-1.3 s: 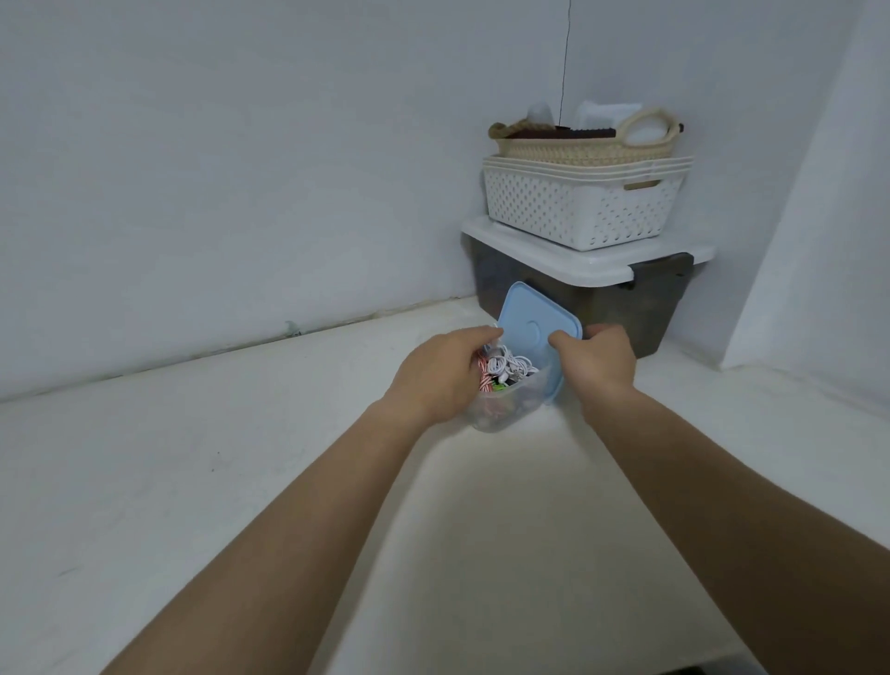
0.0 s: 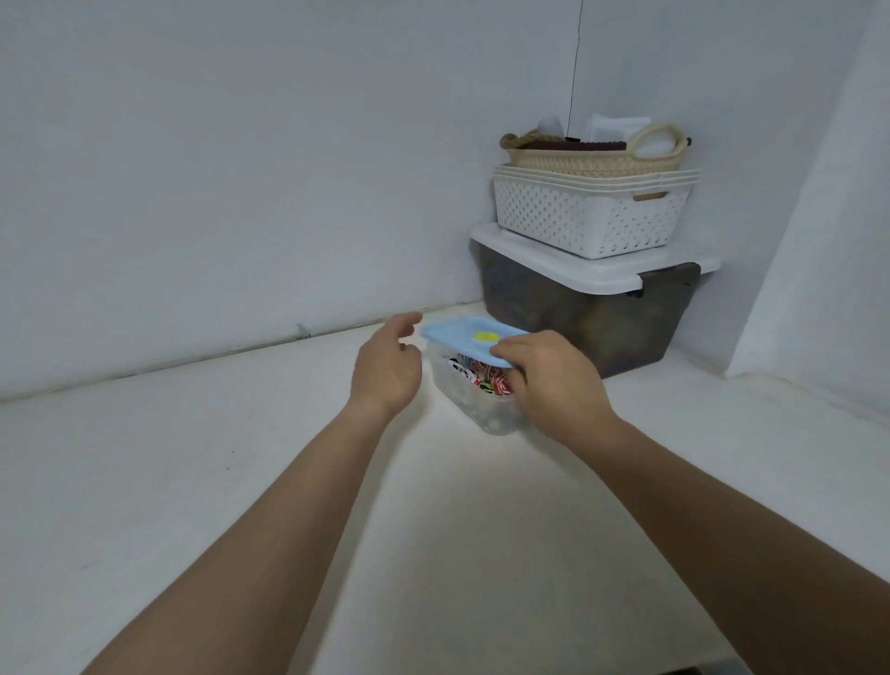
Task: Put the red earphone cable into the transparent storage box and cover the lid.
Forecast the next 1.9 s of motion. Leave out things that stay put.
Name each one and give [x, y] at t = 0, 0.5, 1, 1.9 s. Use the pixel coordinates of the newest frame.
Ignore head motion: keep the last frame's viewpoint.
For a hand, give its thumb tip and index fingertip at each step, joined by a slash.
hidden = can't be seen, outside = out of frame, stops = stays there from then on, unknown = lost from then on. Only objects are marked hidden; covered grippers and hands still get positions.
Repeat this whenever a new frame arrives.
light blue lid with yellow sticker: [476, 340] [491, 355] [499, 357] [507, 347]
small transparent storage box of cables: [481, 394] [497, 401] [502, 404] [507, 396]
left hand: [402, 351]/[420, 320] [468, 350]/[460, 330] [477, 362]/[458, 335] [495, 350]/[476, 340]
right hand: [517, 371]/[504, 373] [504, 406]/[504, 371] [523, 401]/[542, 349] [533, 365]/[551, 367]

